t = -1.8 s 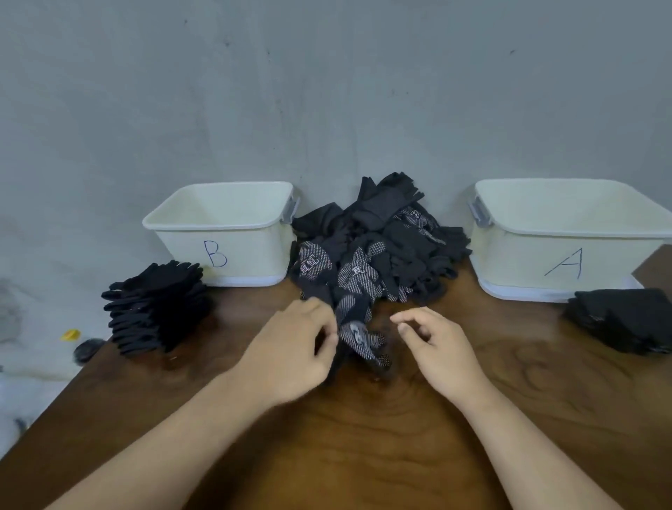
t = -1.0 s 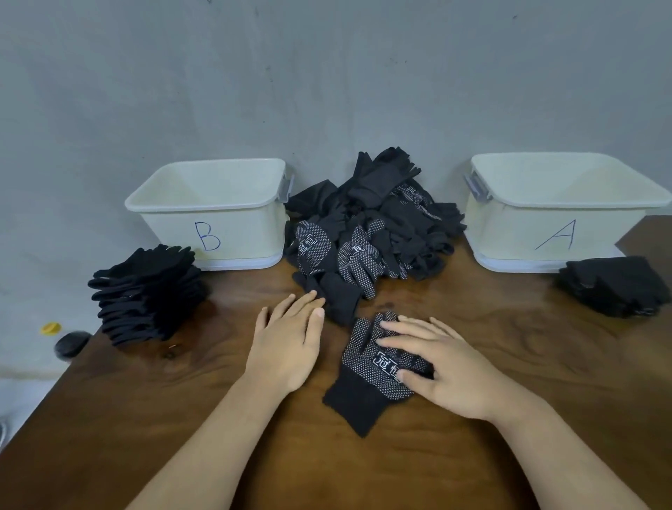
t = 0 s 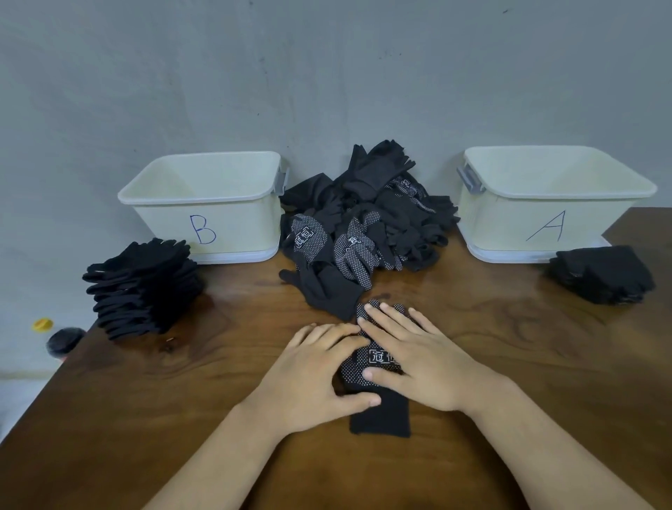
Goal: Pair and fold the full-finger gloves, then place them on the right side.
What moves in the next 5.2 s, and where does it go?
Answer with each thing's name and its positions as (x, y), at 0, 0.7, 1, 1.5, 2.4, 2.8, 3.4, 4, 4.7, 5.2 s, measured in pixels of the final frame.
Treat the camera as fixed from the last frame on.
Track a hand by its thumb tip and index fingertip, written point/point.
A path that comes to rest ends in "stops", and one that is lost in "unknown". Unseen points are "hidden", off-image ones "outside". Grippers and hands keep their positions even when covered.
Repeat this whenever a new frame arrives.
black dotted glove: (326, 289) (335, 281) (333, 289) (288, 275) (309, 292) (298, 289) (295, 283) (302, 278) (318, 278) (323, 287)
black dotted glove: (356, 247) (356, 247) (356, 247) (356, 247) (356, 247) (356, 247) (356, 248) (404, 265) stops
left hand: (378, 396)/(369, 337) (330, 292)/(328, 301) (352, 315)/(334, 304) (259, 273)/(273, 266) (320, 314)/(327, 300) (314, 307)/(313, 279) (321, 310)/(324, 293) (321, 309)/(323, 293) (300, 279)/(304, 272) (326, 243)/(330, 234)
right hand: (366, 371)/(360, 315) (371, 364)/(363, 319) (394, 386)/(362, 329) (370, 369)/(361, 318) (368, 376)/(361, 317) (368, 375)/(362, 317) (359, 285)/(359, 257) (422, 288)/(421, 268) (416, 295)/(416, 270) (415, 297)/(415, 271)

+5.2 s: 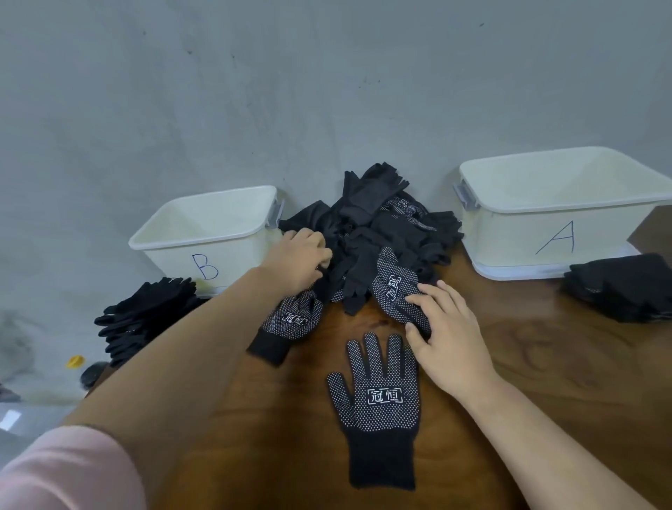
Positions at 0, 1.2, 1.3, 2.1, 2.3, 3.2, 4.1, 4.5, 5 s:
black dotted glove: (407, 210) (407, 210) (407, 210) (407, 210) (407, 210) (407, 210) (409, 188) (410, 175) (383, 186)
black dotted glove: hidden (347, 272) (348, 268) (361, 227) (396, 283) (325, 256) (314, 269) (309, 274) (309, 274)
left hand: (322, 271)/(326, 261) (348, 272)/(349, 253) (347, 260)/(348, 253) (340, 199)/(362, 212) (369, 256)/(385, 264) (338, 222)/(328, 219) (423, 205)/(416, 207) (411, 128)/(407, 135) (379, 121)/(378, 133)
right hand: (412, 324)/(410, 296) (407, 325)/(405, 297) (407, 324)/(404, 296) (412, 302)/(409, 282) (430, 283)/(413, 273) (464, 284)/(466, 266) (430, 310)/(426, 292) (437, 308)/(433, 291) (432, 285)/(428, 272)

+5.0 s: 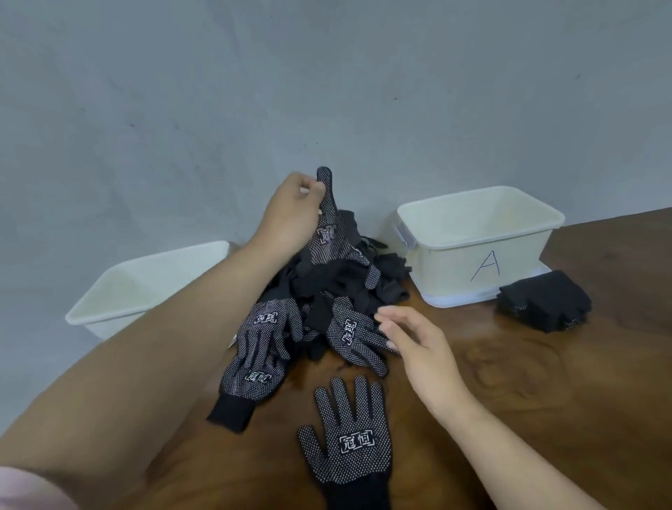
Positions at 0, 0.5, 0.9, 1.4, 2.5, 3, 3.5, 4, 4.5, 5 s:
black dotted glove: (353, 452) (353, 452) (353, 452) (353, 452) (352, 475) (342, 486) (340, 501) stops
black dotted glove: (331, 237) (340, 296) (332, 308) (331, 315) (332, 321) (323, 341) (327, 341) (325, 417) (337, 460) (338, 468)
left hand: (320, 181)/(320, 192) (283, 293)/(284, 294) (297, 267)/(318, 271) (297, 279)/(316, 300) (333, 481)/(337, 420) outside/(330, 435) (290, 422)/(291, 431) (280, 412)/(278, 427) (302, 494)/(298, 453) outside/(301, 447)
right hand: (386, 323)/(380, 312) (366, 278)/(366, 262) (316, 266)/(315, 224) (327, 283)/(327, 276) (340, 290)/(329, 275) (330, 314)/(318, 302) (335, 312)/(322, 299) (341, 408)/(330, 402) (350, 505)/(325, 472) (358, 509)/(330, 476)

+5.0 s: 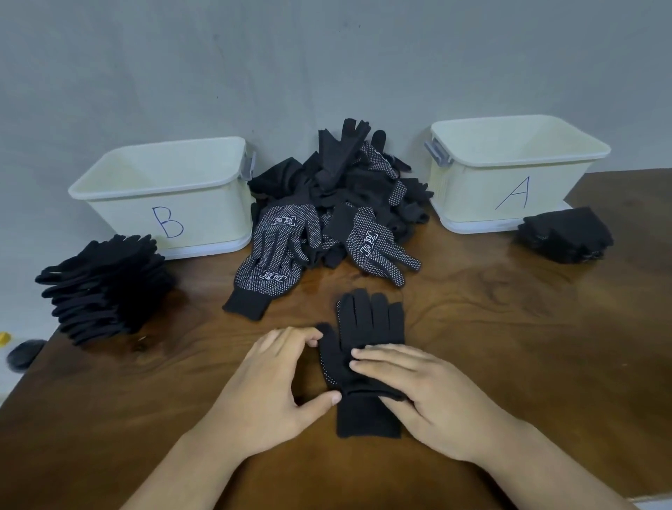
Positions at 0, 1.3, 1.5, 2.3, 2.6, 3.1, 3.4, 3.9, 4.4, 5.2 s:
black dotted glove: (364, 349) (369, 362) (366, 364) (364, 363) (367, 357) stops
left hand: (338, 394)/(324, 333) (370, 351)/(381, 323) (358, 314)/(367, 288) (331, 388)/(329, 368) (337, 394)/(331, 360) (337, 389)/(342, 359) (327, 375)/(337, 372) (374, 396)/(377, 340) (380, 408)/(380, 343) (366, 386)/(380, 350)
right hand: (378, 385)/(351, 359) (369, 392)/(355, 375) (368, 396)/(355, 372) (380, 365)/(368, 350) (378, 405)/(368, 397) (374, 400)/(367, 393) (411, 354)/(402, 359) (398, 379)/(388, 370) (399, 383)/(390, 380) (398, 382)/(389, 380)

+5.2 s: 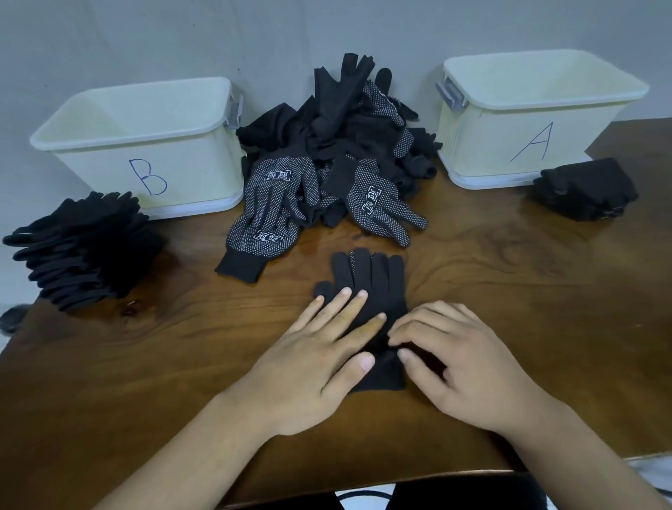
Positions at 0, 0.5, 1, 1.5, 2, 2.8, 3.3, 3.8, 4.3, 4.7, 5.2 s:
black dotted glove: hidden hidden hidden hidden hidden hidden hidden hidden (374, 321) (371, 311) (373, 305)
black dotted glove: (370, 321) (372, 319) (362, 318) (363, 318) (367, 318) (369, 319) (370, 316) (374, 322) (374, 316) (371, 306) (373, 301)
left hand: (369, 350)/(384, 313) (382, 300)/(386, 260) (347, 246)/(344, 226) (352, 243)/(349, 235) (350, 349)/(346, 340) (356, 364)/(350, 342) (357, 352)/(360, 335) (366, 341)/(365, 333) (355, 328)/(346, 280) (359, 316)/(340, 272) (356, 309)/(354, 287)
right hand: (402, 346)/(393, 343) (385, 322)/(379, 298) (384, 319)/(372, 283) (384, 318)/(372, 282) (387, 351)/(398, 363) (380, 378)/(380, 375) (378, 359)/(376, 339) (395, 344)/(400, 346) (387, 320)/(417, 334) (385, 299)/(394, 301) (384, 282)/(395, 298)

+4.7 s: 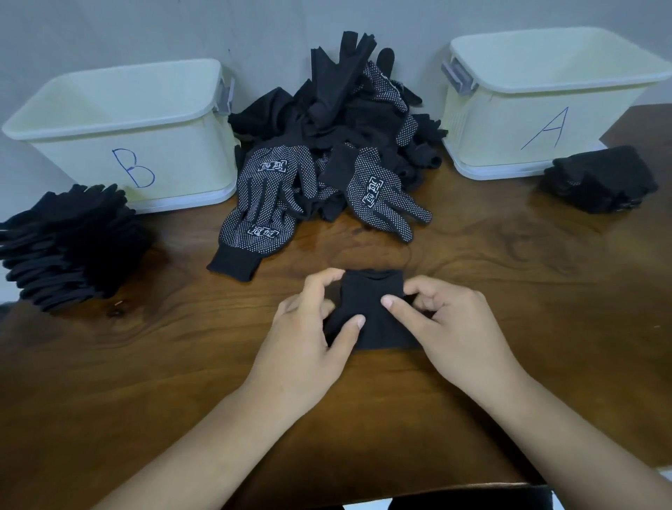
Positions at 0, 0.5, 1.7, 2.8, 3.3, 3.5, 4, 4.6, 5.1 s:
black dotted glove: (373, 312) (374, 306) (428, 279) (629, 156) (623, 162) (618, 164) (617, 165) stops
black dotted glove: (373, 307) (374, 302) (428, 275) (632, 149) (626, 155) (621, 158) (620, 159) (614, 160) (614, 160)
left hand: (359, 318)/(339, 270) (356, 310)/(355, 287) (411, 245)/(409, 232) (588, 146)/(601, 134) (595, 143)/(599, 139) (599, 152)/(599, 143) (593, 166)/(585, 150) (412, 242)/(412, 229) (329, 253)/(334, 242)
right hand: (388, 300)/(397, 301) (387, 281)/(397, 298) (438, 260)/(431, 253) (650, 143)/(659, 120) (661, 147)/(668, 129) (659, 148)/(662, 135) (653, 151)/(655, 138) (456, 218)/(448, 202) (377, 198)/(390, 180)

